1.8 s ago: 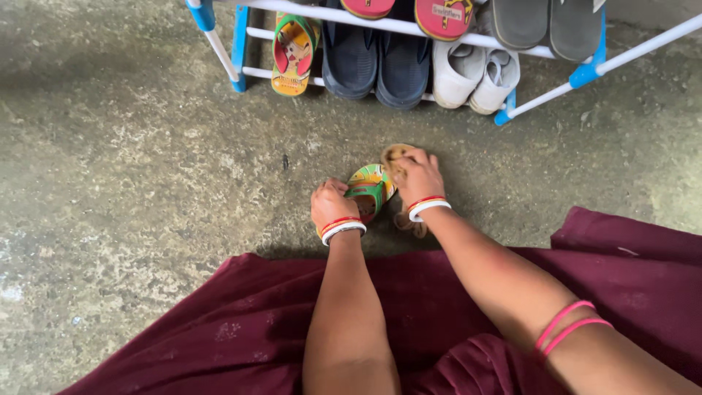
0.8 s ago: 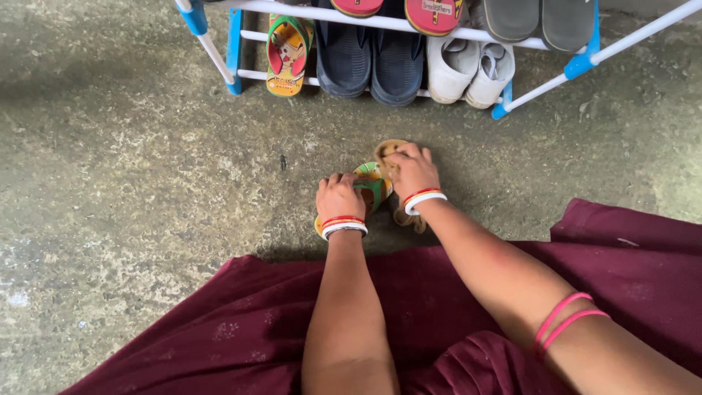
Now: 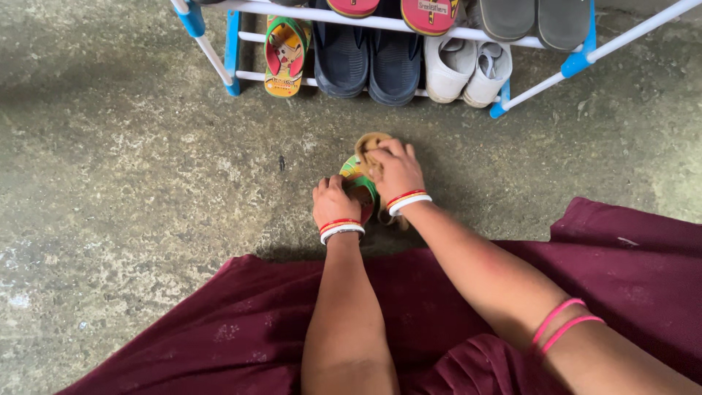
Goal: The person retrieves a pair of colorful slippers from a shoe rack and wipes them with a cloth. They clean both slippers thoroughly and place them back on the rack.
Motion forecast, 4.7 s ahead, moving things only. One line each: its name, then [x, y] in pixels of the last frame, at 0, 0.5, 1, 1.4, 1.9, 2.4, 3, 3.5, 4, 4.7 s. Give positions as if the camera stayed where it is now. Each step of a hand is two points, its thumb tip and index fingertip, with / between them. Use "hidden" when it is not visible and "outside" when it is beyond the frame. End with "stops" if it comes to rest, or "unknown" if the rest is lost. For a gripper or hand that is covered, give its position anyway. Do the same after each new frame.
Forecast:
colorful flip-flop with green strap: [356, 193] [349, 188] [339, 186] [344, 186] [344, 185] [343, 183] [339, 179] [341, 179] [342, 180] [359, 184]
tan wiping cloth: [374, 157] [374, 155] [358, 157] [383, 175] [379, 177] [390, 184] hidden hidden [387, 215] [390, 169]
left hand: [346, 198]/[344, 183] [340, 189]/[333, 181] [341, 187]/[326, 184] [341, 187]/[328, 188] [342, 187]/[328, 189] [339, 185]/[326, 188] [333, 184]/[323, 185] [337, 188]/[327, 185] [337, 189]/[328, 184] [348, 192]/[339, 183]
right hand: [378, 174]/[374, 156] [374, 170]/[372, 154] [361, 175]/[359, 158] [382, 185]/[379, 165] [383, 188]/[376, 170] [396, 197]/[388, 181] [364, 213]/[356, 206] [371, 219]/[359, 212] [383, 207]/[371, 197] [387, 176]/[387, 160]

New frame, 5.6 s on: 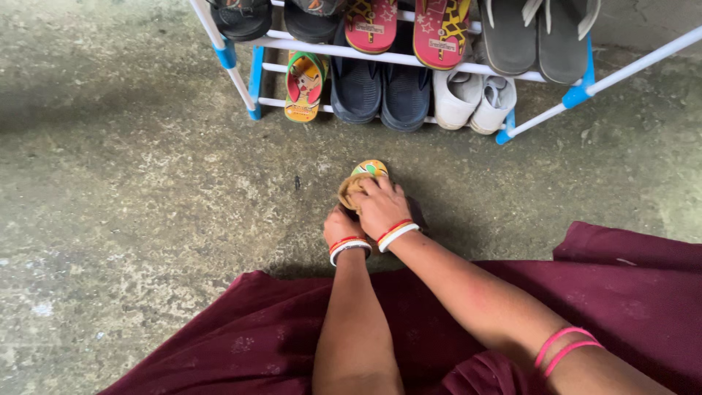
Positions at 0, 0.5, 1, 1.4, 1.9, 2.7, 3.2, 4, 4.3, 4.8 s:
colorful flip-flop with green strap: [369, 197] [372, 206] [372, 202] [372, 206] [378, 211] [378, 215] [370, 218] [357, 211] stops
tan wiping cloth: [354, 192] [398, 175] [409, 200] [402, 216] [390, 203] [409, 197] [395, 212] [379, 240] [380, 228] [384, 285]
left hand: [358, 208]/[348, 205] [369, 209]/[352, 211] [360, 207]/[350, 211] [359, 215]/[350, 209] [359, 220]/[357, 207] [361, 217]/[355, 209] [358, 221]/[350, 219] [359, 223]/[343, 222] [358, 223]/[345, 220] [341, 223]/[335, 220]
right hand: [362, 207]/[353, 197] [393, 184]/[399, 170] [404, 201]/[409, 185] [397, 224]/[396, 207] [387, 215]/[388, 197] [402, 205]/[406, 188] [396, 226]/[393, 210] [386, 252]/[376, 243] [393, 245]/[385, 238] [394, 298]/[382, 282]

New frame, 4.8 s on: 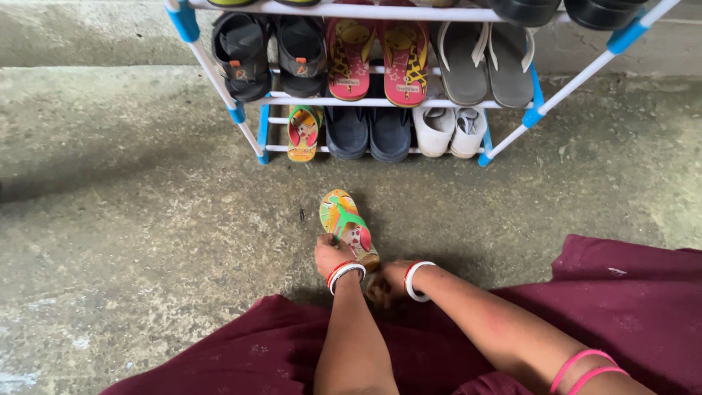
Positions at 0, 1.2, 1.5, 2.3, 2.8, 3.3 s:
colorful flip-flop with green strap: [348, 227] [296, 140] [286, 131] [277, 134] [264, 126] [279, 110]
left hand: [339, 239]/[333, 237] [293, 151]/[280, 145] [298, 154]/[282, 134] [301, 162]/[290, 147] [314, 161]/[295, 138] [369, 132]/[343, 96]
right hand: [390, 304]/[380, 291] [314, 150]/[319, 151] [304, 125]/[309, 130] [295, 125]/[301, 125] [318, 148]/[311, 133] [378, 130]/[379, 90]

